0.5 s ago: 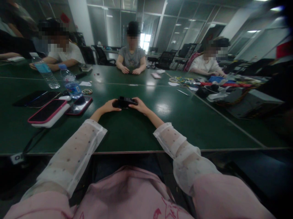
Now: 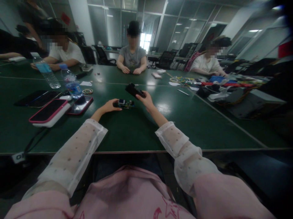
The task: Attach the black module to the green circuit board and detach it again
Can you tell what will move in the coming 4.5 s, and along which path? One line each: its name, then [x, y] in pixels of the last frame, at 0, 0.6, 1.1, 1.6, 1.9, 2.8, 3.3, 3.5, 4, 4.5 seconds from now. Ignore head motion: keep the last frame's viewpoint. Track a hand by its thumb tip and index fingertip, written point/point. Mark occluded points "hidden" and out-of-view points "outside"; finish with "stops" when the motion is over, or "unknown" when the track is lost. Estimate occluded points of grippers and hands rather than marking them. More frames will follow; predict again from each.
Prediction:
black plastic module: [135, 91] [147, 97] [147, 97] [147, 97] [147, 97] [143, 94] [129, 99] [128, 99] [127, 103] [127, 103]
right hand: [137, 95]/[140, 92] [146, 101]/[153, 97] [145, 101]/[153, 95] [147, 100]/[152, 95] [147, 101]/[152, 95] [144, 98]/[148, 92] [130, 104]/[132, 95] [130, 105]/[132, 97] [130, 110]/[130, 101] [130, 110]/[130, 101]

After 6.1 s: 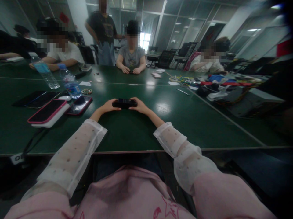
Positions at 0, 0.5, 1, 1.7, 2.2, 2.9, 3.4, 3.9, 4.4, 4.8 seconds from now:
black plastic module: [127, 102] [128, 101] [130, 96] [142, 97] [141, 97] [141, 97] [131, 94] [128, 98] [127, 103] [126, 103]
right hand: [130, 109]/[130, 100] [130, 107]/[130, 99] [132, 102]/[134, 94] [142, 101]/[148, 96] [141, 100]/[148, 95] [142, 100]/[146, 96] [132, 99]/[135, 92] [131, 103]/[132, 95] [129, 109]/[129, 100] [129, 109]/[129, 100]

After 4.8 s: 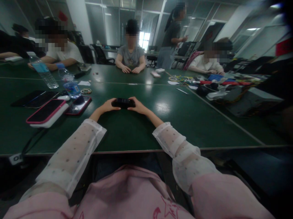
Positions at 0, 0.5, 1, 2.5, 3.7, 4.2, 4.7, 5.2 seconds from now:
black plastic module: [125, 102] [125, 102] [127, 101] [141, 97] [141, 99] [130, 99] [128, 102] [127, 106]
right hand: [129, 109]/[129, 100] [128, 109]/[129, 100] [128, 108]/[129, 99] [141, 102]/[145, 95] [142, 103]/[145, 97] [131, 105]/[133, 96] [130, 109]/[130, 100] [130, 112]/[129, 102]

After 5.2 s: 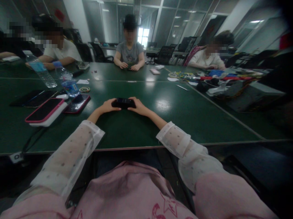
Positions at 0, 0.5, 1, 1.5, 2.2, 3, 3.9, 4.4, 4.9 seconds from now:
black plastic module: [126, 103] [126, 103] [126, 103] [126, 102] [129, 97] [140, 97] [139, 96] [133, 93] [127, 99]
right hand: [129, 109]/[128, 100] [129, 109]/[128, 99] [128, 109]/[128, 100] [129, 109]/[129, 100] [130, 102]/[132, 94] [140, 102]/[145, 94] [140, 102]/[144, 95] [134, 99]/[138, 92] [129, 105]/[129, 96]

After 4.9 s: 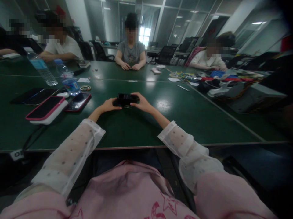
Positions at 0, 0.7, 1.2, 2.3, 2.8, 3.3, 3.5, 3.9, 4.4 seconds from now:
black plastic module: [128, 99] [127, 102] [127, 102] [127, 102] [130, 96] [144, 91] [142, 96] stops
right hand: [130, 104]/[131, 95] [130, 109]/[129, 99] [130, 109]/[129, 99] [130, 108]/[130, 99] [131, 103]/[133, 93] [144, 96]/[149, 89] [143, 100]/[148, 93] stops

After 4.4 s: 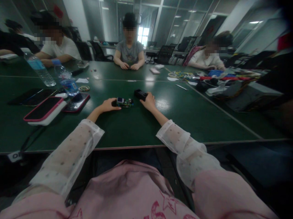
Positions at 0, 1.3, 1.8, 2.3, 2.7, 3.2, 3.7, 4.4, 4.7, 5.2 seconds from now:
black plastic module: [141, 95] [130, 94] [127, 99] [126, 101] [126, 102] [126, 102] [126, 102] [127, 101] [129, 97] [144, 91]
right hand: [141, 101]/[146, 93] [131, 98]/[134, 90] [129, 104]/[130, 95] [129, 108]/[128, 99] [129, 108]/[128, 99] [129, 108]/[128, 99] [129, 108]/[128, 99] [129, 106]/[129, 98] [130, 102]/[131, 94] [143, 95]/[149, 90]

